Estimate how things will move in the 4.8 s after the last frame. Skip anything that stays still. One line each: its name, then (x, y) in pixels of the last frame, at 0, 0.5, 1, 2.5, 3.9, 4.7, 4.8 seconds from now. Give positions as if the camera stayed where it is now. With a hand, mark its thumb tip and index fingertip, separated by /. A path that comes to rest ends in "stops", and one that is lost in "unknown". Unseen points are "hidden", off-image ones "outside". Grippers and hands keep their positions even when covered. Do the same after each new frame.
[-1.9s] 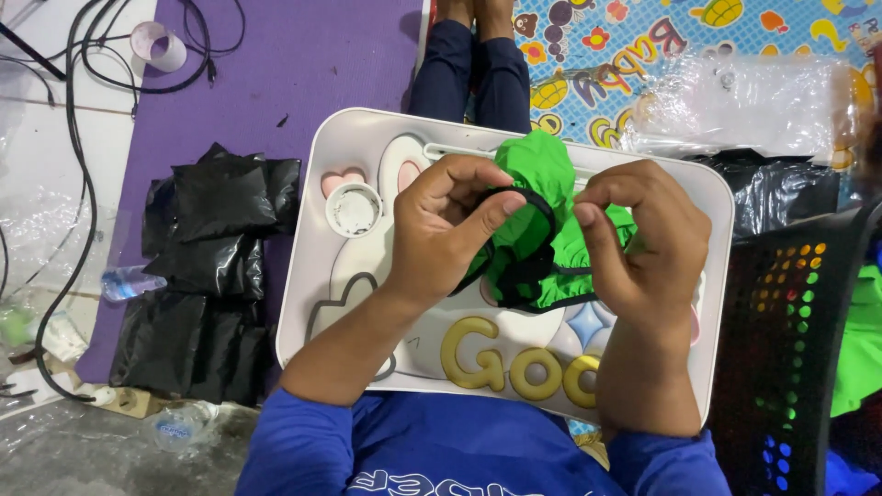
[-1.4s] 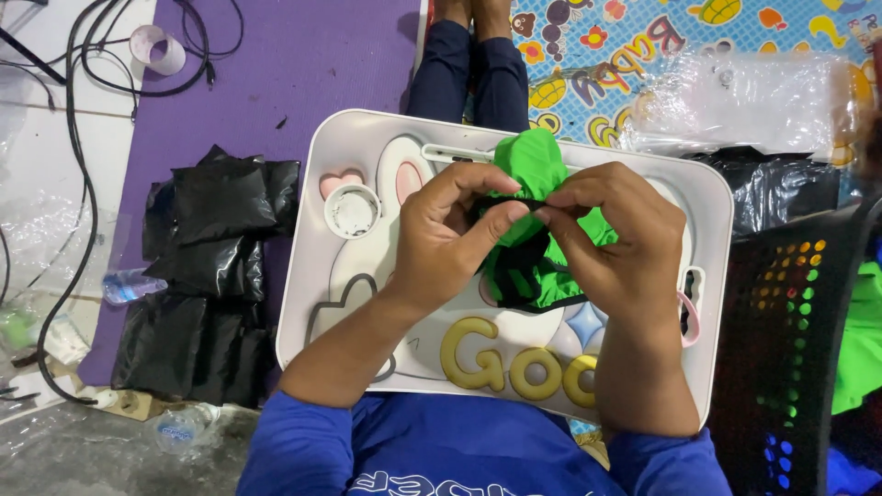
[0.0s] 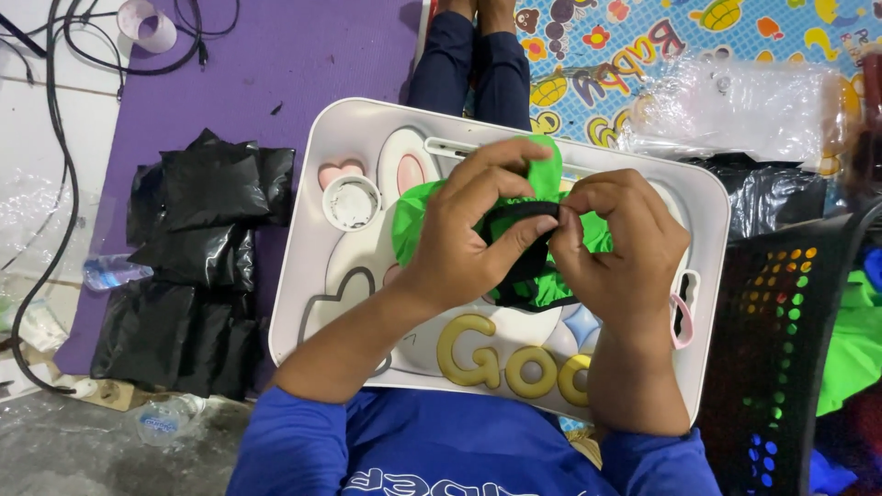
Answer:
green fabric cover with black trim: (521, 234) (517, 233) (526, 234) (514, 252) (528, 248) stops
pink-handled scissors: (679, 311) (679, 311) hidden (644, 299) (620, 285) (613, 290) (612, 291)
left hand: (563, 215)/(546, 194) (557, 218)/(546, 192) (525, 198)/(521, 175) (518, 179)/(517, 158) (529, 200)/(523, 178) (533, 202)/(531, 178) (535, 204)/(534, 179)
right hand: (572, 194)/(568, 208) (572, 195)/(570, 205) (667, 201)/(675, 189) (592, 365)/(627, 328) (610, 370)/(624, 337) (590, 372)/(616, 337) (591, 373)/(612, 338)

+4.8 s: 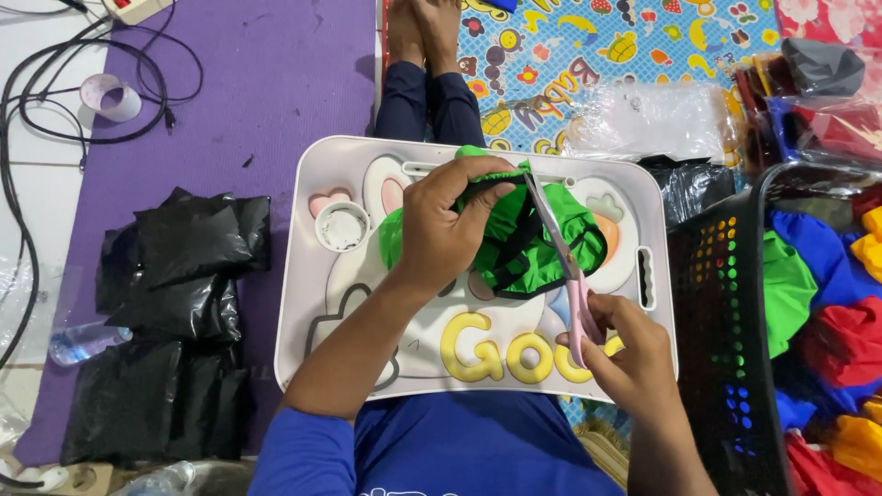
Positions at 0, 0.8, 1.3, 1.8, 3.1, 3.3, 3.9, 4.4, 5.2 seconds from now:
pink-handled scissors: (572, 269) (563, 263) (589, 265) (569, 265) (586, 265) (582, 265) (581, 265) (585, 262) (581, 258)
left hand: (509, 190)/(508, 167) (509, 188)/(507, 168) (503, 181)/(497, 165) (513, 194)/(511, 182) (489, 182)/(492, 167) (491, 186)/(494, 174) (492, 192)/(497, 179) (503, 185)/(504, 171) (517, 186)/(500, 177)
right hand: (570, 342)/(580, 308) (571, 342)/(580, 302) (567, 341)/(592, 305) (574, 340)/(585, 299) (573, 339)/(593, 295) (577, 337)/(593, 294) (589, 338)/(601, 297) (593, 314)/(596, 296) (564, 323)/(593, 289)

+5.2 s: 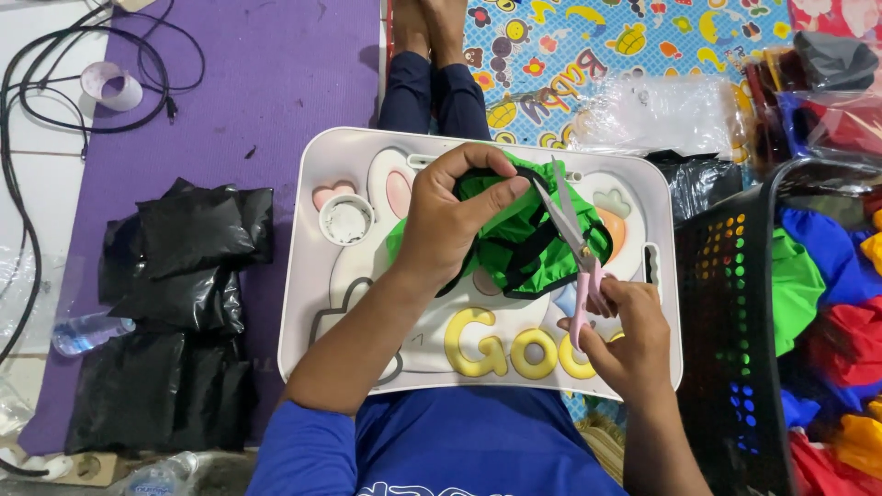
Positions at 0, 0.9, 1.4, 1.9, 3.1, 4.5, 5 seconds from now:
pink-handled scissors: (584, 255) (582, 249) (582, 250) (640, 248) (593, 253) (606, 254) (592, 256)
left hand: (522, 182)/(505, 173) (529, 194)/(514, 184) (527, 198)/(513, 188) (523, 176)/(496, 170) (527, 190)/(486, 177) (520, 185)/(501, 172) (519, 188)/(508, 174)
right hand: (567, 321)/(596, 286) (586, 307)/(597, 279) (581, 306)/(593, 281) (596, 312)/(626, 280) (586, 303)/(607, 283) (599, 311)/(619, 282) (599, 316)/(607, 282)

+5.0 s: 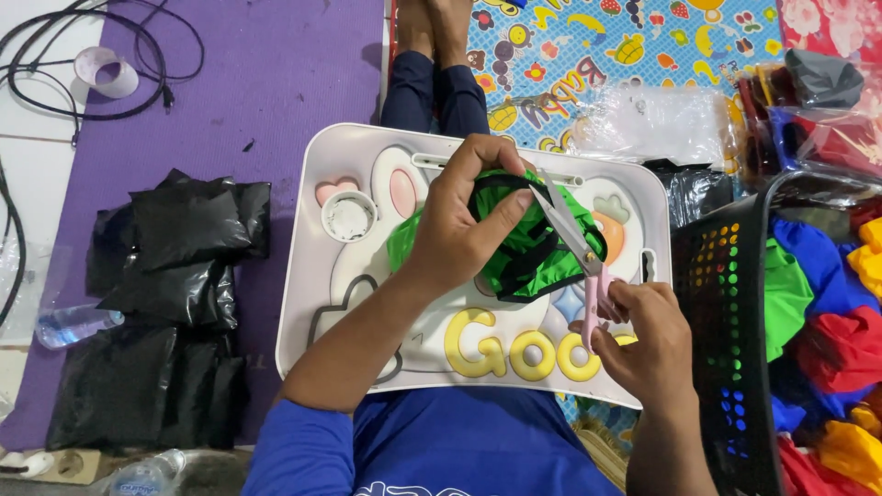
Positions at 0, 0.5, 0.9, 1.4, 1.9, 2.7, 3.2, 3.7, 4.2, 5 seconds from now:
pink-handled scissors: (590, 260) (597, 259) (599, 259) (619, 259) (623, 267) (609, 259) (616, 256) (621, 263) (604, 263) (604, 266)
left hand: (529, 189)/(518, 175) (531, 199)/(523, 169) stops
right hand: (595, 320)/(605, 286) (592, 309)/(610, 288) (596, 305)/(612, 286) (613, 305)/(626, 287) (610, 330)/(640, 294) (614, 317)/(631, 288) (624, 313)/(635, 289) (606, 333)/(629, 292) (614, 339)/(623, 293) (613, 344)/(621, 296)

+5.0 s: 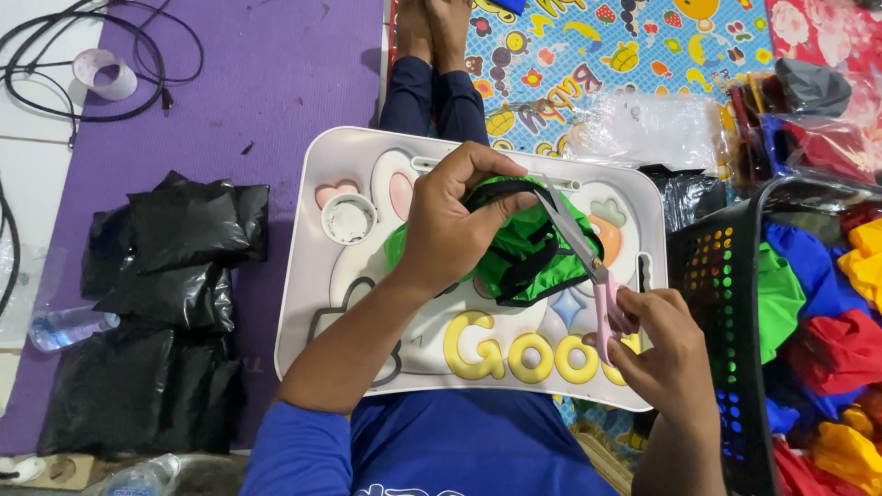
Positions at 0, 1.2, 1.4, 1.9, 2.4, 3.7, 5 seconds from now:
green fabric cover with black trim: (513, 236) (512, 236) (511, 238) (510, 241) (512, 241) (532, 235) (597, 218)
pink-handled scissors: (598, 269) (634, 264) (603, 270) (598, 266) (601, 267) (615, 263) (642, 225)
left hand: (531, 203)/(516, 180) (526, 194)/(513, 169) (530, 201)/(515, 175) (532, 210)/(522, 187) (531, 212)/(523, 187) (524, 181)/(503, 161) (565, 187)/(543, 179)
right hand: (608, 347)/(616, 298) (602, 336)/(625, 297) (593, 341)/(614, 296) (593, 335)/(617, 295) (608, 333)/(622, 292) (599, 318)/(622, 296) (609, 260)/(625, 256)

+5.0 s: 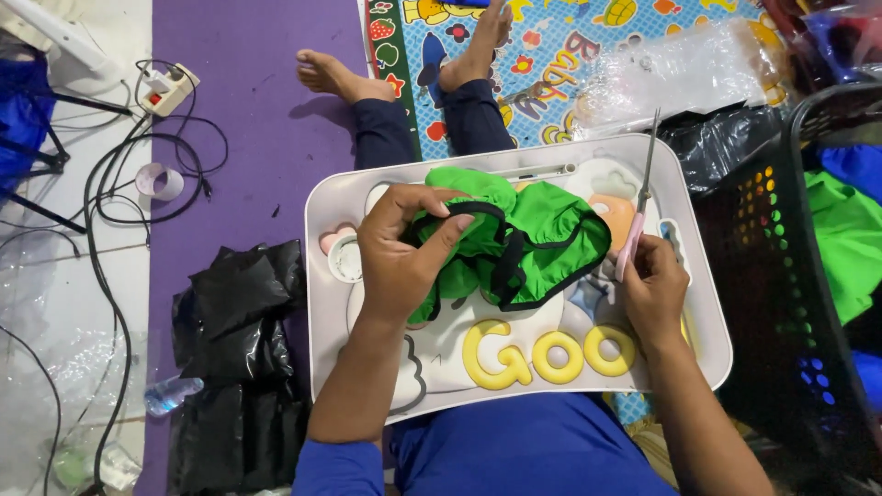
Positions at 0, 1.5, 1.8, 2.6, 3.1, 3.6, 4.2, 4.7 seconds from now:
green fabric cover with black trim: (507, 241) (469, 259) (462, 260) (458, 257) (454, 263) (446, 269) (460, 269) (452, 278)
pink-handled scissors: (641, 207) (593, 262) (595, 269) (572, 266) (594, 261) (591, 258) (586, 267) (588, 276)
left hand: (468, 219)/(442, 218) (460, 252)/(461, 232) (457, 246)/(457, 224) (450, 226)/(445, 186) (454, 230)/(449, 208) (448, 233)/(447, 218) (454, 256)/(461, 232) (445, 273)/(460, 252)
right hand: (612, 251)/(630, 243) (587, 334)/(602, 291) (609, 335)/(614, 293) (595, 340)/(597, 294) (612, 330)/(621, 283) (613, 329)/(620, 284) (628, 336)/(616, 287) (647, 332)/(626, 290)

